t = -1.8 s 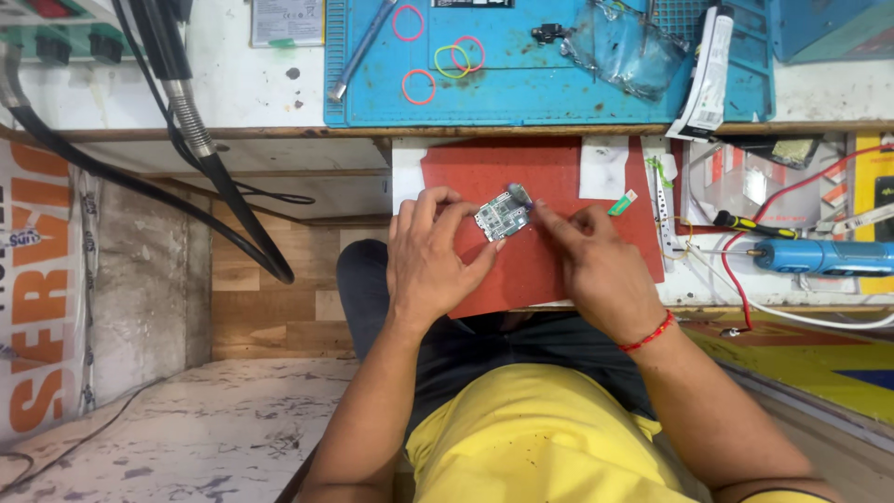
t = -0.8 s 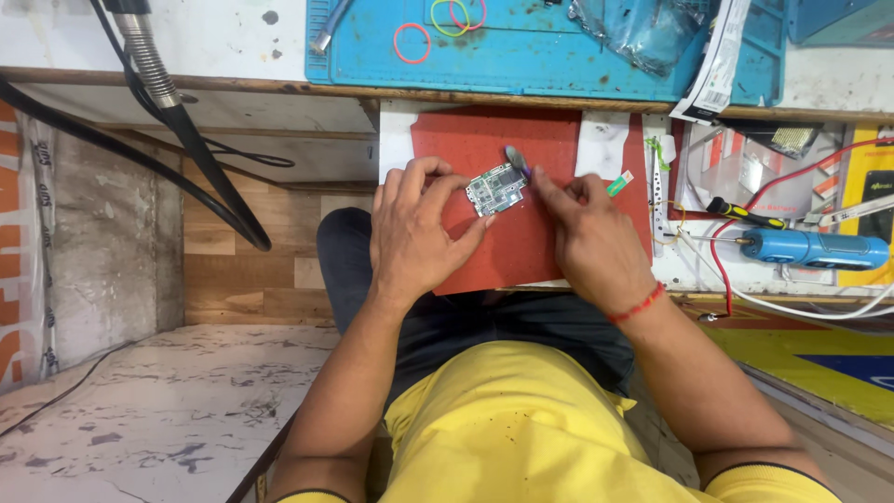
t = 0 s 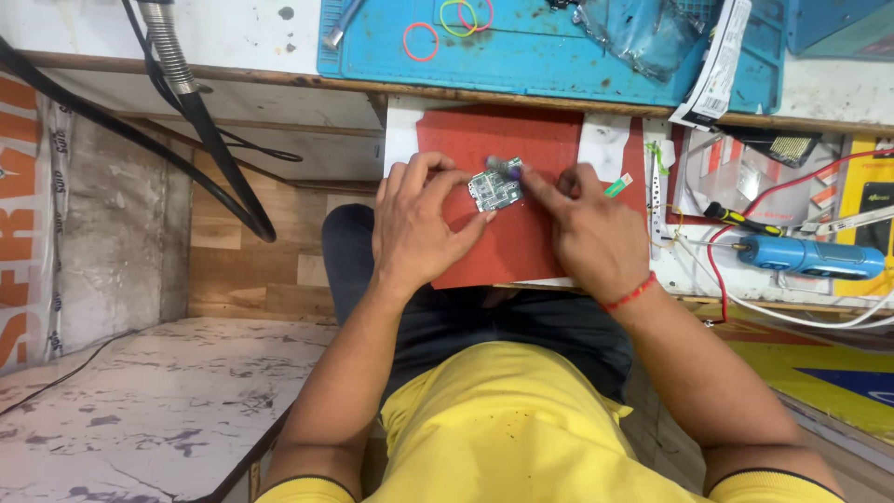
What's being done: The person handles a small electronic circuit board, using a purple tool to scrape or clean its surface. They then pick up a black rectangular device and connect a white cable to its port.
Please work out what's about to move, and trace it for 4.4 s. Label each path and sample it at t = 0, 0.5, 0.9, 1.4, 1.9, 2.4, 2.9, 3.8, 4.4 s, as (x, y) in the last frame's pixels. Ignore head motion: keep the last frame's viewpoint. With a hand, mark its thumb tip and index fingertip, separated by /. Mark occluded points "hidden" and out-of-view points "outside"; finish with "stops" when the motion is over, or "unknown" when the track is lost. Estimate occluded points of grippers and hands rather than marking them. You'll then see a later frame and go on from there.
purple and teal toothbrush: (520, 175) (517, 196) (518, 192) (537, 164) (527, 178) (524, 179) (497, 200) (499, 181) (503, 190)
small circuit board: (496, 186) (497, 183) (501, 179) (503, 183) (499, 188) (496, 182) (495, 181) (497, 166) (502, 172)
right hand: (559, 217)/(520, 180) (563, 223)/(528, 185) (556, 226)/(511, 186) (570, 214)/(535, 175) (566, 217)/(531, 172) (567, 216)/(530, 170) (540, 237)/(502, 193) (525, 244)/(509, 176) (551, 227)/(511, 181)

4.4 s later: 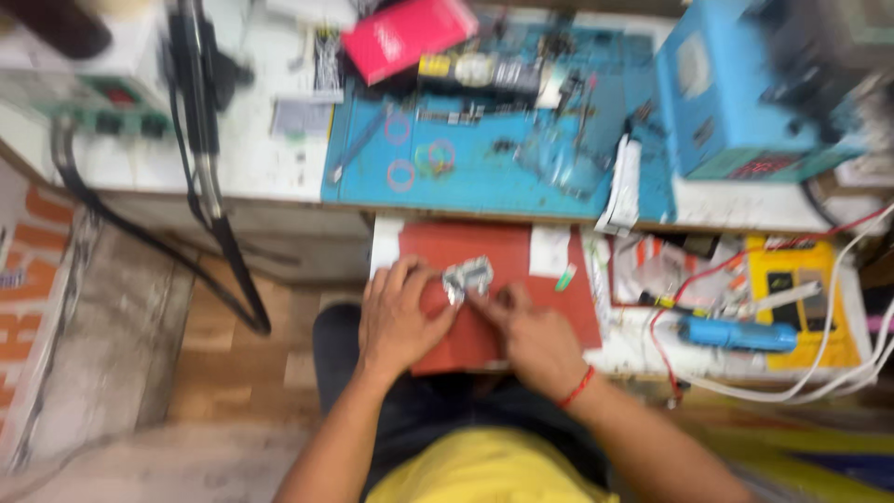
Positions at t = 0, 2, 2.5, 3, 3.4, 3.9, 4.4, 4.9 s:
purple and teal toothbrush: (469, 292) (553, 284) stops
black smartphone with printed screen film and rubber band: hidden hidden (648, 265) (489, 319) (489, 262) (549, 285) (505, 274) (475, 268)
left hand: (453, 309)/(436, 277) (466, 290)/(448, 264) (456, 302)/(457, 284) (465, 315)/(517, 300) (462, 251)/(516, 242) (526, 260)/(592, 275) (464, 246)/(529, 243) (423, 243)/(488, 241)

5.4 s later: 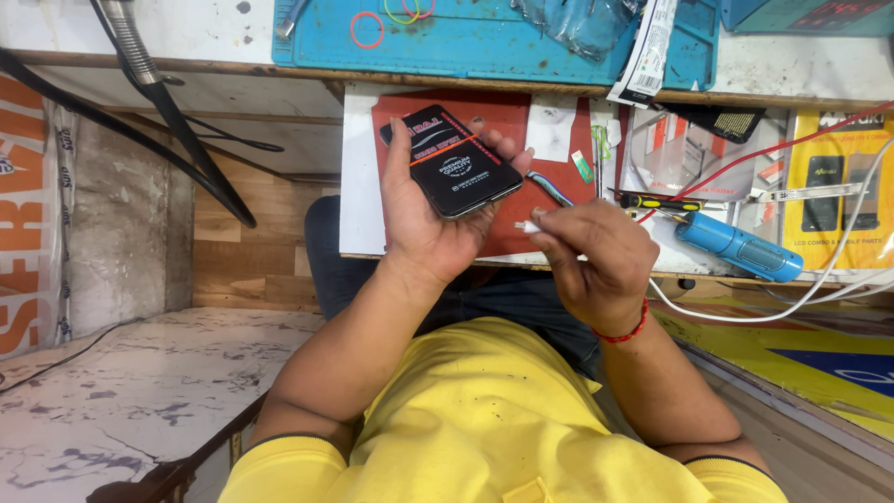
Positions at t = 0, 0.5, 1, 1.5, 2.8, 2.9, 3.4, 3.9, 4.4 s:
black smartphone with printed screen film and rubber band: (450, 161) (452, 163) (451, 163) (454, 163) (419, 134) (417, 132) (425, 133) (405, 139) (414, 146)
red charging cable with white plug: (651, 214) (648, 214) (646, 215) (650, 213) (599, 218) (600, 216) (584, 216) stops
left hand: (387, 119)/(471, 128) (390, 126)/(470, 129) (389, 129)/(467, 127) (394, 127)/(471, 128) (354, 104)/(437, 81) (353, 104)/(435, 80) (362, 101)/(444, 88) (309, 123)/(418, 85) (339, 110)/(432, 99)
right hand: (532, 227)/(542, 214) (517, 224)/(534, 223) (518, 225)/(533, 223) (527, 226)/(538, 221) (526, 228)/(541, 209) (524, 225)/(539, 204) (479, 216)/(495, 184) (485, 215)/(506, 184) (470, 226)/(494, 187)

